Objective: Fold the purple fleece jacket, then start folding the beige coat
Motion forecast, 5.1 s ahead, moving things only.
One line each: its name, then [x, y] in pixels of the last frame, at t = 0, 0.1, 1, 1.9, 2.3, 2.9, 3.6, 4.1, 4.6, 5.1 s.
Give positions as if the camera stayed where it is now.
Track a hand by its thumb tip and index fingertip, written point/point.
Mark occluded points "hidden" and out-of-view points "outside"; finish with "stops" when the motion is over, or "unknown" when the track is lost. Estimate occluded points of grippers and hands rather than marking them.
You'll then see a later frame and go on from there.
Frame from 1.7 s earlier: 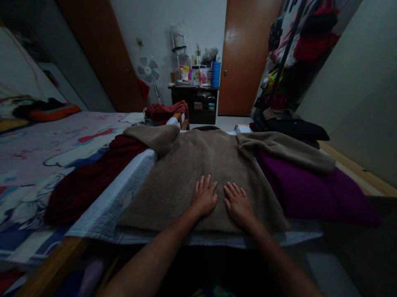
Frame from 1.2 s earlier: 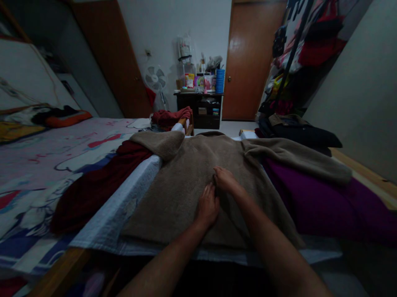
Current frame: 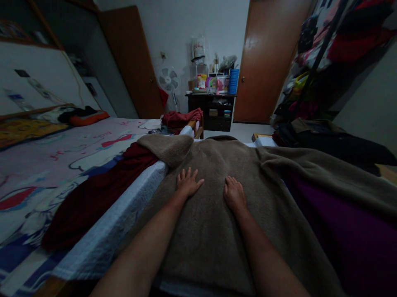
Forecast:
left hand: [203, 179]/[196, 170] [200, 177]/[193, 169] [215, 167]/[215, 164] [224, 171]/[220, 162] [227, 173]/[225, 163] unknown
right hand: [226, 185]/[225, 178] [226, 185]/[225, 178] [227, 186]/[225, 178] [225, 162]/[225, 156] [231, 157]/[235, 152] [231, 152]/[234, 147] [232, 148]/[236, 144] [236, 147]/[242, 145] [239, 148]/[245, 146] [239, 150]/[243, 148]

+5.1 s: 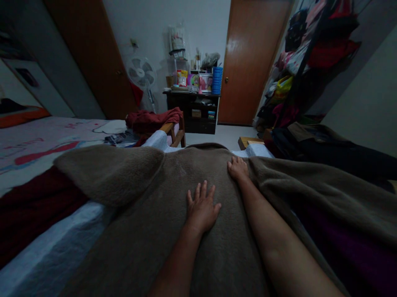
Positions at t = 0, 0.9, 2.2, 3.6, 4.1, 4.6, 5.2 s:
left hand: [218, 204]/[214, 186] [214, 199]/[211, 184] [206, 167]/[200, 159] unknown
right hand: [229, 162]/[233, 158] [218, 184]/[218, 174] [217, 186]/[215, 175] unknown

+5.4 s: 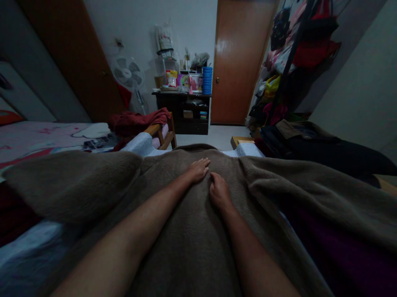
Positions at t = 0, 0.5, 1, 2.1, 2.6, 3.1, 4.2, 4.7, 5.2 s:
left hand: [208, 168]/[210, 161] [214, 162]/[213, 154] [209, 157]/[203, 150] [187, 153]/[185, 149] [179, 153]/[179, 151] [184, 152]/[184, 146] [200, 181]/[191, 172] [201, 184]/[199, 172] [202, 183]/[199, 171]
right hand: [213, 184]/[209, 174] [212, 185]/[208, 177] [211, 185]/[207, 177] [210, 184]/[207, 177] [210, 184]/[207, 177] [210, 185]/[207, 178] [208, 176]/[209, 169] [215, 152]/[218, 143] [214, 148]/[214, 152]

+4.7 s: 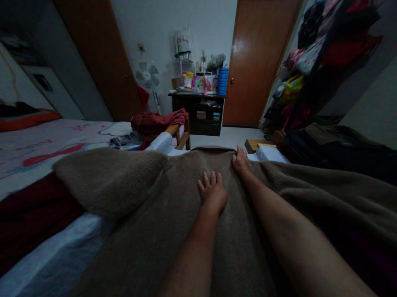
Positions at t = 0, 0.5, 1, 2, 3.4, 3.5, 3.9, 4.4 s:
right hand: [235, 155]/[237, 146] [233, 150]/[232, 154] [231, 154]/[235, 153] [232, 154]/[230, 148] [215, 161]/[211, 154] [215, 161]/[212, 153] [216, 160]/[220, 153] [226, 162]/[233, 157]

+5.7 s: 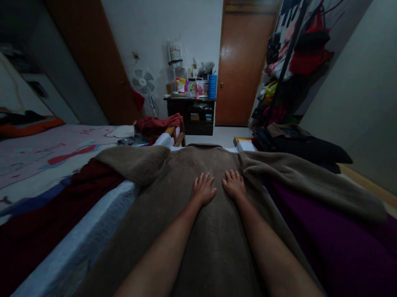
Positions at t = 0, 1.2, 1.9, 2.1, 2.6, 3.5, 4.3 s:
left hand: [215, 189]/[213, 178] [214, 240]/[216, 222] [206, 253]/[210, 230] [198, 249]/[204, 232] [184, 285]/[190, 256] outside/[217, 258] [228, 265]/[226, 239]
right hand: [223, 179]/[226, 172] [221, 228]/[223, 210] [213, 243]/[213, 223] [202, 258]/[201, 230] [204, 254]/[205, 227] [241, 266]/[237, 239] [234, 234]/[241, 215]

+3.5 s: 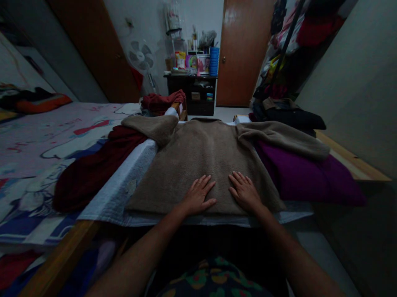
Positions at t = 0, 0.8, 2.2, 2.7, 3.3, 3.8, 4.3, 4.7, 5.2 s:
beige fleece coat: [206, 163] [206, 163] [206, 163] [206, 167] [202, 169] [201, 170] [198, 169] [194, 169] [192, 170]
left hand: [215, 202]/[215, 184] [222, 189]/[222, 176] [237, 176]/[234, 164] [236, 175]/[234, 164] [224, 151]/[220, 146] [228, 163]/[218, 146] [216, 145]/[211, 135] [196, 130]/[191, 121] [183, 145]/[179, 140]
right hand: [230, 189]/[229, 177] [227, 175]/[233, 165] [274, 145]/[284, 140] [264, 139]/[269, 129] [221, 174]/[218, 164] [253, 169]/[249, 164] [254, 176]/[251, 164] [231, 177]/[229, 163] [225, 184]/[222, 170]

